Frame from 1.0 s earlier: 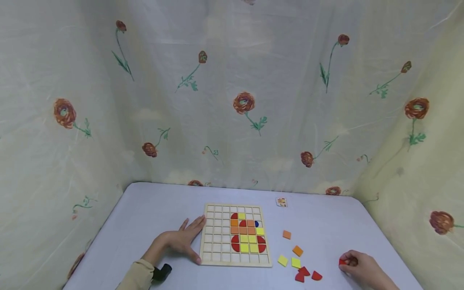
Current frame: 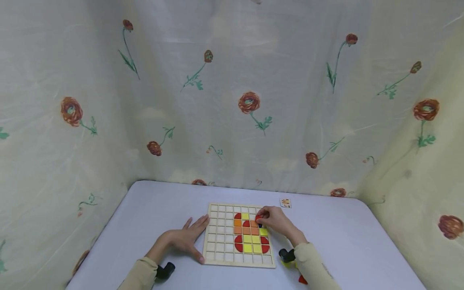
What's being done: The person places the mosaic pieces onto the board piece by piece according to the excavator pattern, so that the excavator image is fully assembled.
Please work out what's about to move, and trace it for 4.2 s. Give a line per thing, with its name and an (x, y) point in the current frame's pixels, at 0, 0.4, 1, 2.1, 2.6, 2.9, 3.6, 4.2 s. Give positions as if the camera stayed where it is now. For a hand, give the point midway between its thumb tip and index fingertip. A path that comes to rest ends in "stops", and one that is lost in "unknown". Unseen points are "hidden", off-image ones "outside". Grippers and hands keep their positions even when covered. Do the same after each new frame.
right hand: (260, 214) (255, 212) (256, 212) (275, 222) (295, 236) (293, 231) (290, 252) (282, 253)

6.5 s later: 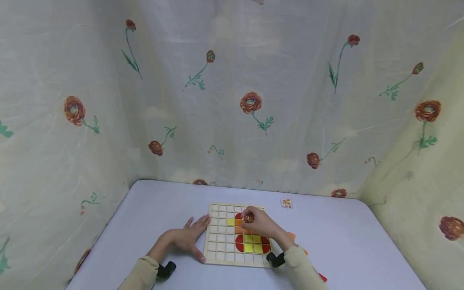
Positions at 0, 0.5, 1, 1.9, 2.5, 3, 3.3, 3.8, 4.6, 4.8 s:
salmon-orange square tile: (291, 236) (291, 236) (291, 236) (247, 224) (222, 222) stops
right hand: (246, 217) (282, 225) (292, 231) (250, 220) (227, 217) (227, 216) (236, 217) (277, 240) (306, 268) (304, 269)

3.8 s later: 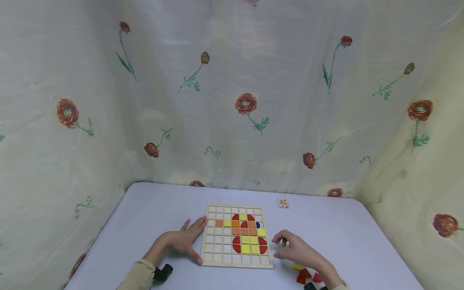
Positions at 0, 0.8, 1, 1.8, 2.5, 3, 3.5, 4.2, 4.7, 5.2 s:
red quarter-circle tile: (301, 280) (301, 280) (300, 279) (288, 260) (283, 248) (244, 231) (214, 224) stops
right hand: (274, 240) (303, 268) (301, 269) (290, 254) (283, 242) (248, 226) (220, 219) (217, 217) (244, 224) (293, 239)

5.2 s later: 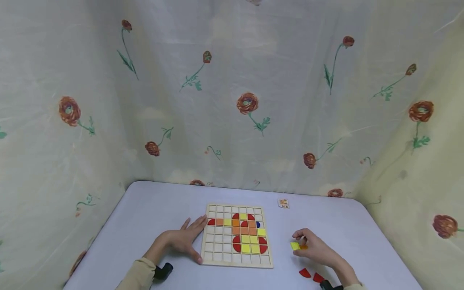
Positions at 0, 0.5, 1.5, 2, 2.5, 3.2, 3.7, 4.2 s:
orange square tile: (304, 246) (305, 245) (223, 235) (210, 229) stops
yellow square tile: (295, 246) (295, 246) (295, 246) (295, 246) (295, 246) (295, 245) (294, 245) (277, 239)
right hand: (293, 238) (305, 241) (229, 230) (217, 225) (217, 223) (273, 235) (294, 239) (276, 234)

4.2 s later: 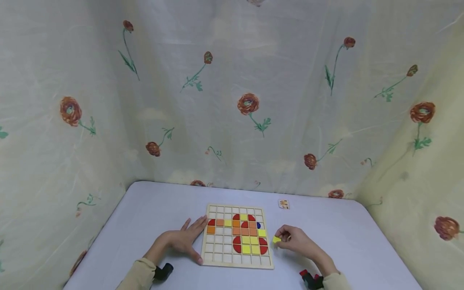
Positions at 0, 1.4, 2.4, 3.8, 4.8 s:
yellow square tile: (277, 240) (210, 238) stops
red quarter-circle tile: (303, 273) (303, 273) (303, 273) (292, 257) (213, 248)
right hand: (276, 235) (215, 232) (278, 254) (292, 252) (217, 244)

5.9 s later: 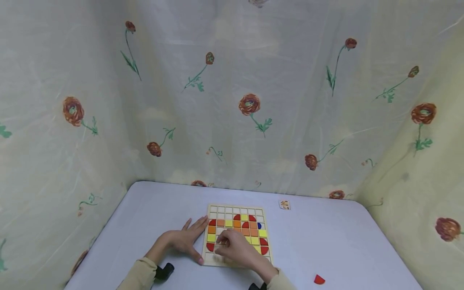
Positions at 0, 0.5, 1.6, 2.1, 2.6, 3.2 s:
red quarter-circle tile: (319, 280) hidden (305, 260) (295, 251) (292, 250) (254, 244)
right hand: (221, 241) (266, 256) (303, 256) (294, 245) (291, 246) (258, 239)

